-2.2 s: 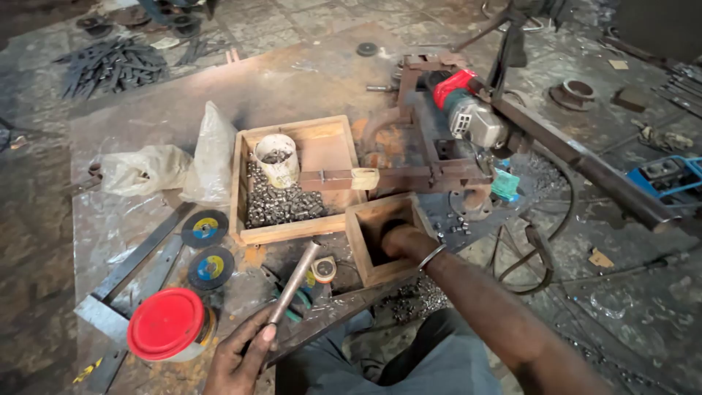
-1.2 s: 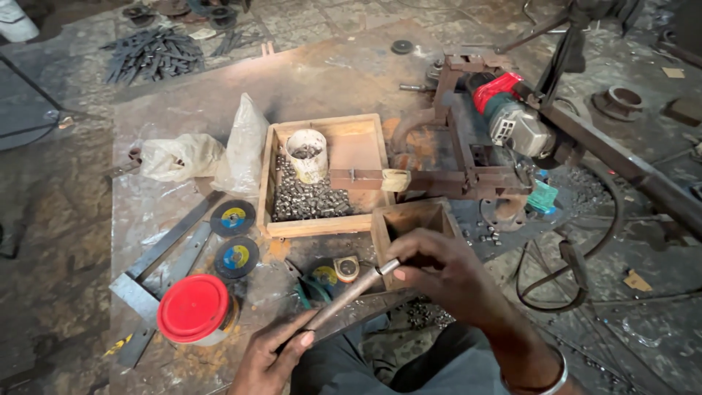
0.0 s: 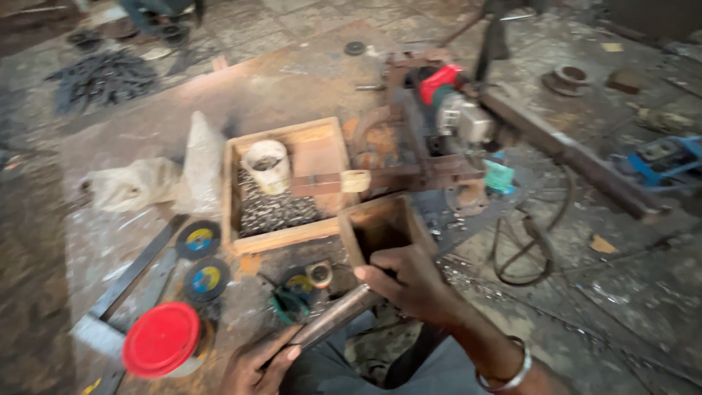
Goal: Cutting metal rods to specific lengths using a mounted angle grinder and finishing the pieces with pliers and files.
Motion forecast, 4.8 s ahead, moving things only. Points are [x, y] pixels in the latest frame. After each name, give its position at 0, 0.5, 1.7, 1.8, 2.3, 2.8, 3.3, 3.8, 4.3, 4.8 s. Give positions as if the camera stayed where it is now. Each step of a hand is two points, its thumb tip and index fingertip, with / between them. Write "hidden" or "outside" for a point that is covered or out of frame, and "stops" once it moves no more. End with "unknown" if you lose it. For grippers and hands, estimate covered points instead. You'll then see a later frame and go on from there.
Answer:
long metal rod: [304, 337] [345, 266] [388, 177] stops
mounted angle grinder with lever: [458, 111] [458, 111] [464, 111] [466, 112] [459, 129] [454, 131] stops
small steel bushing: [396, 245] [420, 230] [475, 167] [477, 168] hidden hidden hidden hidden hidden hidden
left hand: [293, 351]/[296, 328] [338, 279]/[337, 259] [402, 172]/[407, 170] [402, 176]/[407, 174] [416, 180]/[404, 180] [415, 180]/[402, 175] [406, 182]/[396, 177] [415, 178]/[401, 176] [421, 178]/[403, 173] [413, 178]/[398, 173]
right hand: [360, 272]/[388, 281] [452, 259]/[462, 257] [653, 109]/[673, 100] [647, 112]/[668, 103] [565, 215]/[579, 178] [557, 227]/[581, 218] [544, 233]/[574, 222] [543, 235]/[571, 218] [542, 235]/[570, 223] [536, 236]/[563, 225]

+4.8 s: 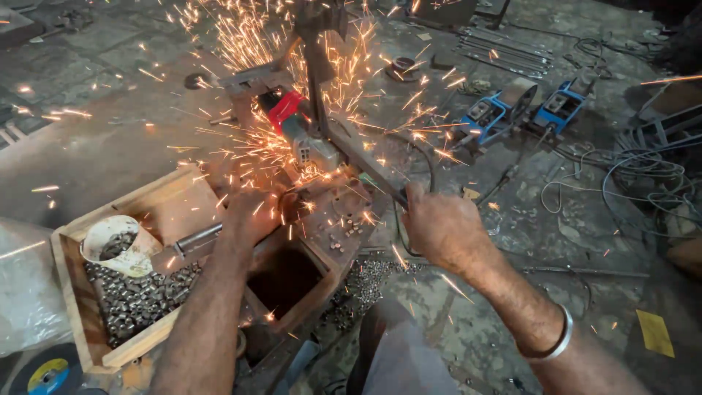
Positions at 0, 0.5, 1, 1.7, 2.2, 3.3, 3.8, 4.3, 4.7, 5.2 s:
long metal rod: [264, 208] [265, 208] [266, 208] [266, 207] [263, 203] [246, 264] [199, 378] outside outside outside
mounted angle grinder with lever: [308, 143] [308, 142] [309, 144] [309, 144] [307, 128] [324, 125] [300, 131] [285, 142] stops
small steel bushing: hidden hidden hidden hidden [341, 170] [330, 225] [243, 319] [177, 332] [119, 342] [112, 341]
left hand: [291, 198]/[277, 198] [296, 198]/[283, 200] [296, 197]/[282, 194] [296, 197]/[283, 199] [286, 199]/[278, 198] [253, 273]/[251, 254] [201, 385]/[203, 366] outside outside outside
right hand: [403, 217]/[419, 200] [404, 219]/[421, 204] [404, 220]/[421, 204] [405, 221]/[421, 203] [406, 127]/[431, 115] [406, 117]/[432, 111] [433, 137]/[435, 148] unknown

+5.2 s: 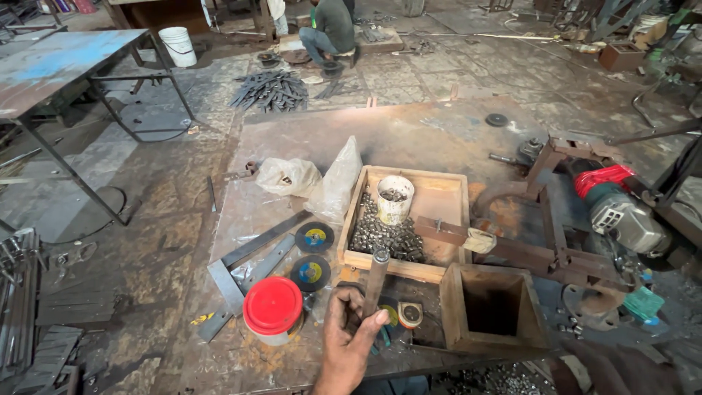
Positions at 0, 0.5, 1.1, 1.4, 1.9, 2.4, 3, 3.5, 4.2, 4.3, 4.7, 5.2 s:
long metal rod: [370, 306] [336, 338] [301, 356] [301, 354] [306, 358] [304, 360] [283, 346] [286, 354] [287, 359] [285, 357] [258, 357] [283, 359]
green-handled pliers: [381, 332] [381, 332] [365, 311] [400, 316] [405, 335] [406, 340] [415, 320] [403, 337] [400, 343] [398, 342] [436, 324] [401, 347]
small steel bushing: [381, 255] [382, 279] [352, 302] [361, 303] [372, 308] [373, 313] [359, 298] [355, 307] [365, 315] [363, 312] [332, 303] [366, 315]
left hand: [381, 315]/[363, 303] [338, 346]/[329, 341] [302, 362]/[298, 355] [305, 361]/[302, 350] [312, 366]/[309, 351] [310, 369]/[306, 350] [289, 354]/[283, 330] [290, 365]/[283, 342] [289, 369]/[284, 345] [288, 369]/[284, 345] [266, 364]/[262, 338] [288, 371]/[282, 344]
right hand: [557, 359]/[574, 340] [436, 355]/[441, 344] [365, 314]/[370, 315] [393, 335]/[389, 332] [413, 359]/[396, 319] [420, 368]/[404, 334] [408, 347]/[402, 343] [408, 361]/[395, 326] [414, 376]/[390, 332] [411, 375]/[392, 340] [425, 344]/[423, 347] [409, 378]/[384, 337]

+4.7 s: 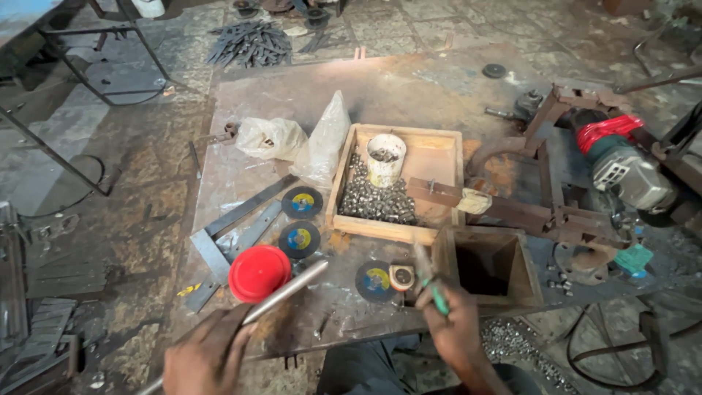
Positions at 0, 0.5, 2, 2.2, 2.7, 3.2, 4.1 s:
long metal rod: [248, 318] [272, 322] [284, 322] [243, 305] [260, 309] [264, 311] [272, 315]
green-handled pliers: [431, 283] [394, 307] [391, 301] [429, 275] [421, 304] [421, 309] [413, 296]
small steel bushing: [324, 264] [359, 276] [358, 275] [413, 231] [406, 277] [406, 315] [419, 253]
left hand: [256, 325]/[251, 300] [278, 332]/[271, 306] [282, 335]/[282, 312] [252, 318]/[248, 289] [261, 318]/[253, 297] [265, 322]/[257, 300] [270, 327]/[265, 308]
right hand: [418, 303]/[417, 306] [403, 336]/[378, 298] [403, 327]/[398, 298] [423, 310]/[420, 302] [418, 322]/[411, 314] [412, 313]/[408, 305] [414, 347]/[416, 346]

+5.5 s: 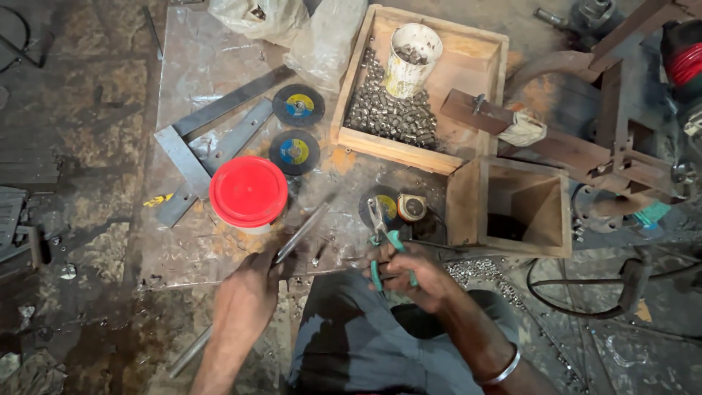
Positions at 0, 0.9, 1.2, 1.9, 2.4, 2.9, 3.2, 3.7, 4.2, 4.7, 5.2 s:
long metal rod: [261, 278] [269, 254] [273, 266] stops
green-handled pliers: [383, 236] [385, 223] [387, 225] [404, 239] [425, 247] [464, 286] [467, 306] [481, 297] [490, 297] [500, 302] [510, 300]
small steel bushing: [372, 204] [373, 190] [378, 193] [399, 198] [417, 201] [434, 240] [432, 268] [439, 287] [440, 289] [441, 296] [444, 296]
short steel bushing: hidden hidden hidden [357, 154] [366, 214] [391, 251] [413, 281] [402, 292] [417, 292] [429, 306] [425, 301]
left hand: [277, 268]/[274, 243] [290, 244]/[290, 218] [351, 178]/[338, 169] [356, 156]/[353, 152] [356, 228]/[361, 207] [379, 270]/[379, 247] [401, 297]/[404, 277] [395, 307]/[403, 285] [397, 293]/[413, 271] [416, 319]/[428, 292] [413, 312]/[426, 287]
right hand: [389, 262]/[378, 257] [385, 240]/[378, 239] [389, 247]/[376, 243] [406, 269]/[390, 258] [426, 282]/[407, 266] [467, 316]/[450, 286] [472, 328]/[459, 293] [480, 317]/[493, 294] [493, 319]/[507, 289] [504, 317]/[518, 282] [526, 298]/[545, 300]

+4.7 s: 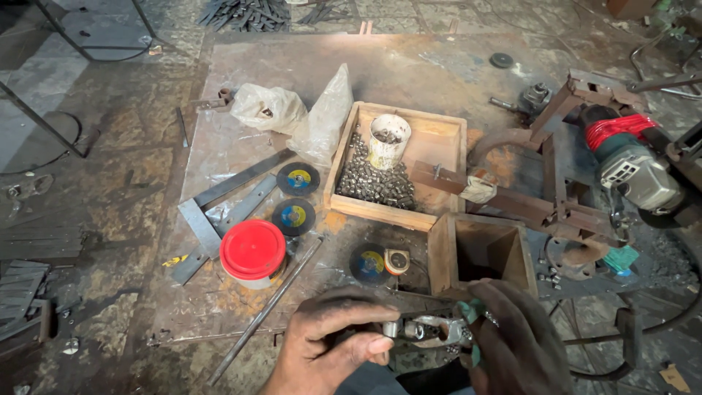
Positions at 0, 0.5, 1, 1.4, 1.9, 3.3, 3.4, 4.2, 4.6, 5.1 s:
green-handled pliers: [461, 329] [468, 326] [473, 320] [479, 324] [478, 323] [492, 336] [494, 337] [451, 247] [405, 210] [382, 234]
short steel bushing: [392, 328] [391, 327] [394, 322] [397, 318] [397, 316] [409, 344] [409, 345] [382, 205] [376, 175] hidden
left hand: [382, 339]/[390, 316] [382, 337]/[392, 316] [384, 333]/[396, 314] [389, 332]/[399, 313] [390, 328]/[400, 311] [418, 350]/[411, 325] [417, 349]/[409, 328] [359, 258]/[360, 261] [377, 170]/[368, 170] [344, 252]/[341, 236]
right hand: [468, 344]/[469, 309] [481, 324]/[493, 321] [494, 313]/[508, 326] [499, 319]/[508, 322] [494, 326]/[505, 316] [496, 307]/[504, 306] [500, 306]/[505, 307] [466, 269]/[457, 248] [394, 227]/[389, 221] [376, 255]/[374, 242]

